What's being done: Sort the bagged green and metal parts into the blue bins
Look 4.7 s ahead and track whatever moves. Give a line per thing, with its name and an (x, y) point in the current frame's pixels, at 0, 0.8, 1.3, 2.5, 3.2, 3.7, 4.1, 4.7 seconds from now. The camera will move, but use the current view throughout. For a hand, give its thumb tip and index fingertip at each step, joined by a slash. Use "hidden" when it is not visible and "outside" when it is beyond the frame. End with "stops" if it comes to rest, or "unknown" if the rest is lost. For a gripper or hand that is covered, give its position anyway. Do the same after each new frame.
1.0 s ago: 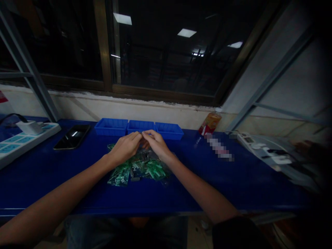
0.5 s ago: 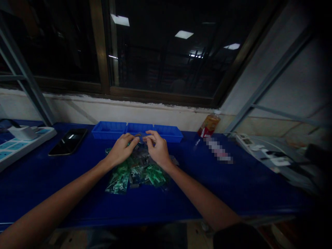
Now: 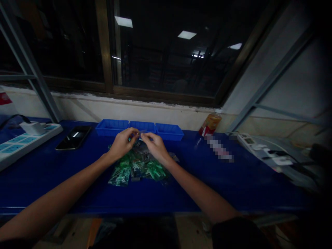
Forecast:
small clear bag with metal part: (139, 137) (140, 139) (146, 135) hidden hidden hidden hidden hidden
small clear bag with metal part: hidden hidden hidden hidden (134, 144) (140, 143) stops
left hand: (139, 136)/(140, 134) (139, 134)/(138, 134) (146, 142)/(145, 141) (133, 141)/(132, 140) (128, 147)/(129, 144) (141, 144)/(136, 149) (138, 146)/(141, 143) (139, 144)/(140, 139)
right hand: (142, 135)/(141, 139) (145, 142)/(137, 138) (147, 135)/(144, 139) (176, 127)/(180, 126) (140, 148)/(141, 148) (141, 148)/(139, 146) (141, 144)/(140, 148) (143, 143)/(141, 142)

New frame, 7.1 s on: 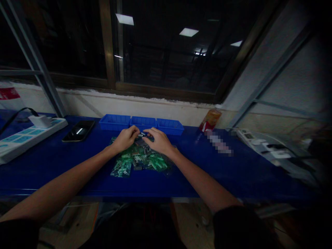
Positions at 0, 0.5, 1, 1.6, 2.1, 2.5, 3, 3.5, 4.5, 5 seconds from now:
right hand: (144, 138)/(143, 132) (143, 136)/(143, 139) (142, 138)/(141, 135) (143, 136)/(142, 134) (144, 135)/(144, 136) (143, 137)/(143, 132) (144, 135)/(145, 139) (144, 138)/(142, 135) (145, 134)/(144, 139) (143, 138)/(142, 133)

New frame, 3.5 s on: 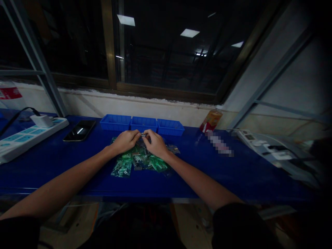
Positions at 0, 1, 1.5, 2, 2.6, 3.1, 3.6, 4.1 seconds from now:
small clear bag with metal part: (143, 135) (143, 135) (143, 135) (143, 134) (153, 128) (157, 126) (158, 128) hidden
left hand: (141, 135)/(139, 139) (141, 137)/(143, 132) (140, 133)/(139, 137) (141, 135)/(142, 134) (134, 135)/(137, 136) (133, 140)/(135, 141) (133, 142)/(133, 142) (137, 133)/(137, 132)
right hand: (144, 138)/(143, 135) (146, 134)/(145, 139) (143, 138)/(142, 133) (145, 134)/(144, 137) (153, 129)/(153, 127) (158, 127)/(159, 126) (157, 128)/(158, 127) (151, 131)/(149, 130)

